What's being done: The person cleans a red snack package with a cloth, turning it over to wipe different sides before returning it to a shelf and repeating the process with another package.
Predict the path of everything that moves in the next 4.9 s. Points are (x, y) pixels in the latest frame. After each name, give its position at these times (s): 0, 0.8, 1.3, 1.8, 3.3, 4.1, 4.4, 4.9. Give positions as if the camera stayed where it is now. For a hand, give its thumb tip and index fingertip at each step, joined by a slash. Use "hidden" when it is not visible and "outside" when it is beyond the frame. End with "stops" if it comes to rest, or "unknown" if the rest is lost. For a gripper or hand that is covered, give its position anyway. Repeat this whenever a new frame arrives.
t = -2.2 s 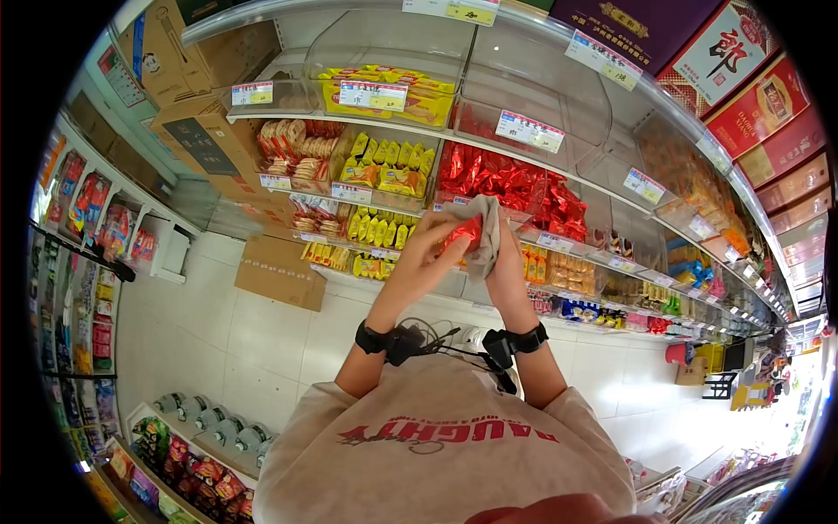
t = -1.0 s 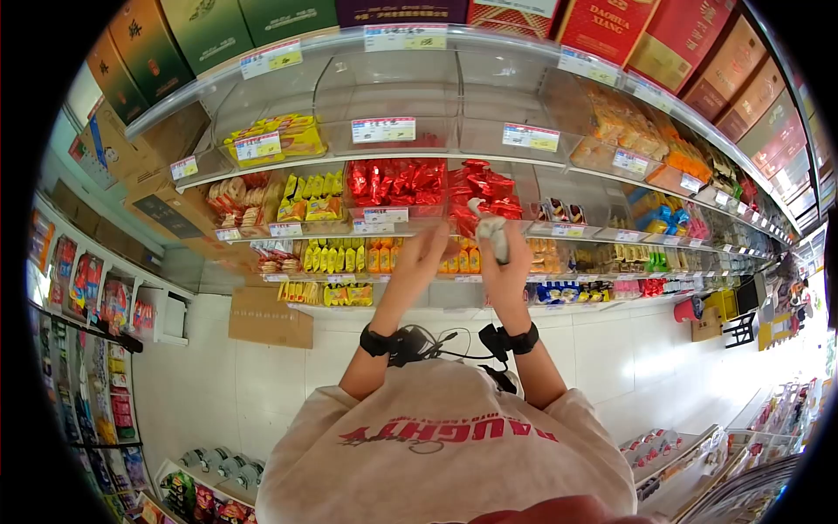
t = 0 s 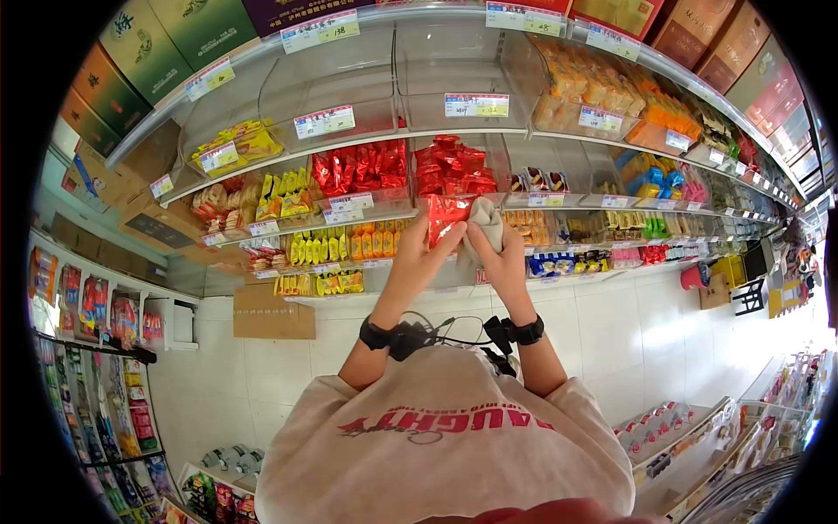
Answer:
grey cloth: (484, 228) (470, 215) (428, 227) (364, 231) (483, 176) (467, 174) (467, 160) (389, 157)
red snack package: (446, 219) (423, 229) (394, 236) (347, 232) (461, 176) (455, 174) (459, 171) hidden
left hand: (458, 224)/(458, 214) (423, 229)/(420, 209) (398, 230)/(386, 206) (350, 232)/(358, 226) (462, 180)/(457, 179) (448, 176)/(449, 171) (411, 167)/(415, 165) (377, 165)/(372, 138)
right hand: (468, 229)/(470, 223) (469, 214)/(461, 212) (428, 218)/(422, 222) (354, 233)/(358, 240) (477, 178)/(486, 173) (465, 177)/(466, 173) (464, 161)/(467, 158) (387, 159)/(390, 144)

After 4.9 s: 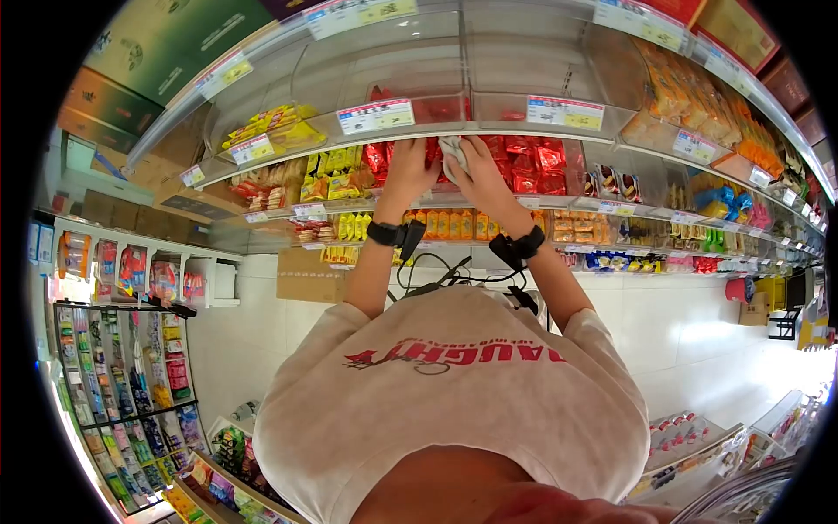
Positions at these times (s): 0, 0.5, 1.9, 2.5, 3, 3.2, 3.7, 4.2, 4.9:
grey cloth: (453, 156) (432, 155) (495, 219) (566, 260) (583, 285) (562, 296) (529, 278) (497, 298) (521, 275)
red snack package: (432, 153) (417, 155) (458, 219) (552, 226) (564, 291) (537, 272) (500, 260) (464, 262) (472, 270)
left hand: (438, 158)/(432, 126) (422, 175)/(426, 158) (465, 239)/(467, 225) (540, 262)/(537, 242) (565, 290)/(566, 279) (541, 271)/(543, 250) (492, 248)/(517, 255) (471, 255)/(495, 254) (467, 259)/(471, 249)
right hand: (450, 159)/(454, 141) (430, 158)/(435, 146) (494, 207)/(488, 199) (555, 259)/(564, 238) (603, 270)/(582, 260) (569, 288)/(559, 268) (523, 280)/(528, 255) (492, 291)/(481, 258) (507, 267)/(503, 257)

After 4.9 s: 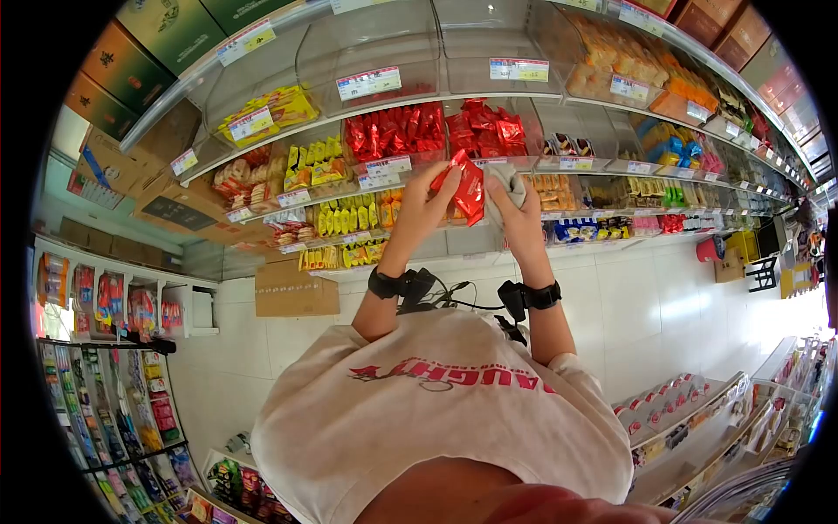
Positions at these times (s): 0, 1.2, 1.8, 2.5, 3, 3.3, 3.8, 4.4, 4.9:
grey cloth: (505, 187) (495, 188) (491, 191) (446, 183) (454, 202) (501, 178) (518, 150) (496, 143) (420, 145)
red snack package: (463, 187) (458, 173) (456, 188) (396, 209) (429, 221) (462, 160) (499, 140) (491, 132) hidden
left hand: (459, 173)/(459, 173) (468, 189)/(456, 163) (454, 202)/(451, 186) (387, 207)/(397, 210) (425, 206)/(422, 220) (450, 164)/(453, 167) (500, 150)/(497, 158) (467, 128)/(470, 125) (402, 138)/(405, 126)
right hand: (493, 179)/(487, 176) (487, 182)/(487, 177) (485, 179)/(481, 181) (436, 179)/(441, 173) (438, 204)/(445, 199) (519, 161)/(505, 159) (513, 144)/(515, 148) (493, 141)/(493, 141) (413, 133)/(410, 125)

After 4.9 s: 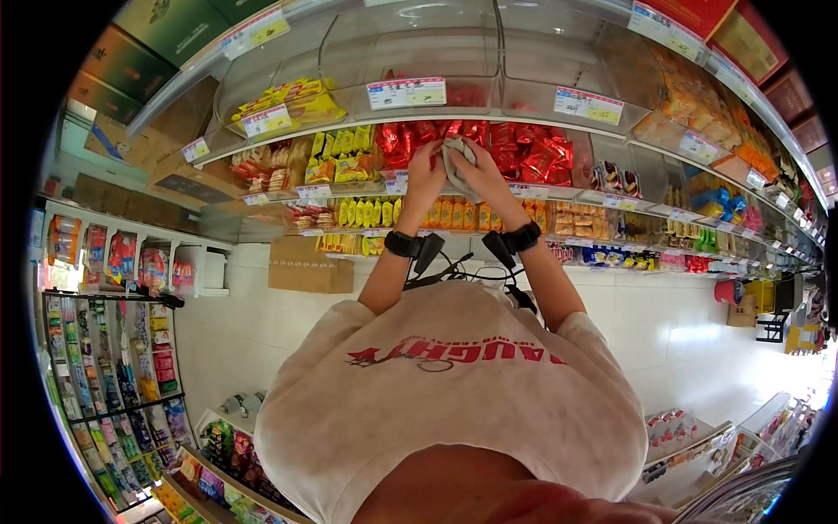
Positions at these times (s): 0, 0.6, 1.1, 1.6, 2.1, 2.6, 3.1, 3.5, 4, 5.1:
grey cloth: (458, 165) (456, 163) (444, 178) (441, 192) (495, 192) (560, 236) (549, 271) (544, 250) (523, 269) (536, 256)
red snack package: hidden (442, 143) (442, 140) (430, 149) (455, 163) (532, 218) (519, 241) (491, 253) (489, 238) (493, 239)
left hand: (439, 152)/(444, 137) (430, 161)/(440, 149) (429, 153)/(435, 141) (424, 153)/(417, 142) (438, 166)/(439, 156) (512, 219)/(516, 209) (494, 230)/(500, 218) (477, 242)/(479, 233) (475, 221)/(482, 214) (496, 264)/(491, 212)
right hand: (452, 151)/(450, 138) (448, 155)/(460, 144) (434, 167)/(444, 146) (432, 188)/(445, 168) (517, 184)/(508, 174) (555, 228)/(547, 228) (543, 267)/(534, 260) (552, 246)/(540, 234) (512, 267)/(512, 247) (533, 248)/(532, 234)

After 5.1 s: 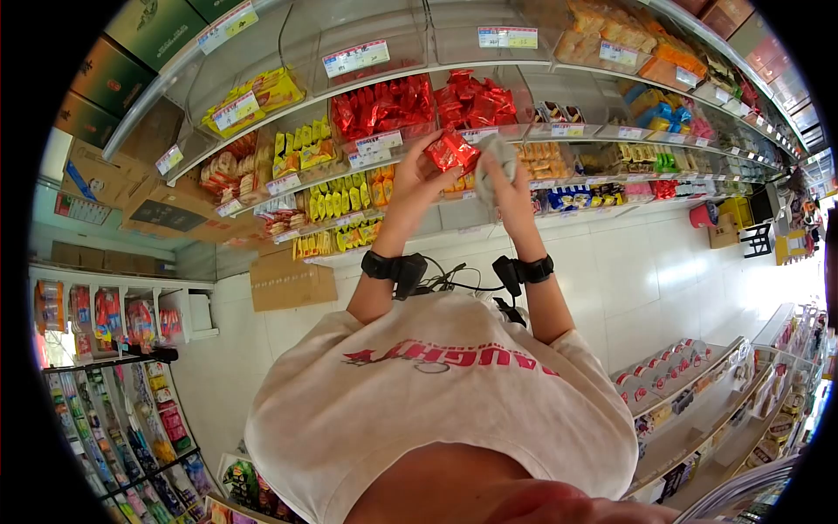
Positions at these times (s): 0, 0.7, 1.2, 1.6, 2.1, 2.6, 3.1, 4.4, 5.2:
grey cloth: (496, 166) (502, 164) (507, 168) (509, 173) (524, 172) (501, 190) (504, 179) (462, 191) (370, 175)
red snack package: (453, 152) (465, 164) (473, 177) (474, 164) (489, 166) (488, 178) (476, 172) (409, 177) (328, 187)
left hand: (461, 172)/(446, 132) (463, 170)/(461, 152) (466, 185)/(464, 162) (473, 172)/(479, 149) (493, 176)/(493, 151) (496, 169)/(499, 163) (477, 162)/(473, 162) (401, 169)/(398, 160) (312, 181)/(314, 175)
right hand: (491, 157)/(487, 150) (491, 150)/(486, 159) (497, 158)/(493, 155) (506, 160)/(501, 153) (514, 161)/(511, 159) (519, 162)/(501, 161) (497, 167)/(494, 160) (450, 180)/(448, 177) (357, 170)/(361, 175)

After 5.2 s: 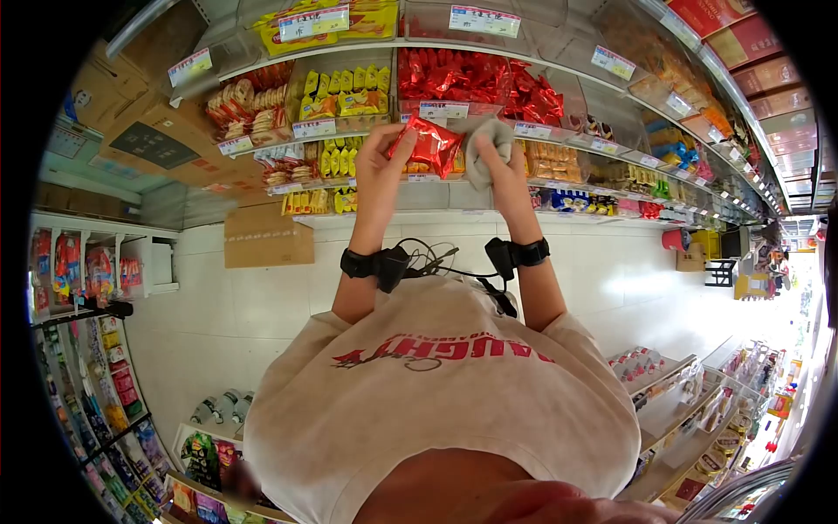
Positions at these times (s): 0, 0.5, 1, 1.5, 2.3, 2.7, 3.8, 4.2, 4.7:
grey cloth: (487, 148) (471, 165) (526, 169) (620, 211) (598, 206) (557, 182) (566, 135) (565, 111) (565, 99)
red snack package: (427, 145) (417, 144) (499, 161) (603, 208) (578, 217) (540, 199) (554, 119) (556, 103) (548, 103)
left hand: (412, 134)/(410, 127) (414, 148)/(394, 126) (503, 180)/(490, 145) (604, 215)/(601, 203) (581, 210)/(581, 210) (540, 181)/(532, 185) (548, 130)/(542, 117) (555, 103)/(552, 101) (550, 93)/(530, 91)
right hand: (475, 138)/(473, 144) (458, 151)/(457, 152) (529, 148)/(516, 143) (620, 198)/(614, 194) (600, 200)/(595, 195) (551, 186)/(550, 179) (564, 127)/(556, 128) (557, 112)/(560, 111) (559, 98)/(557, 102)

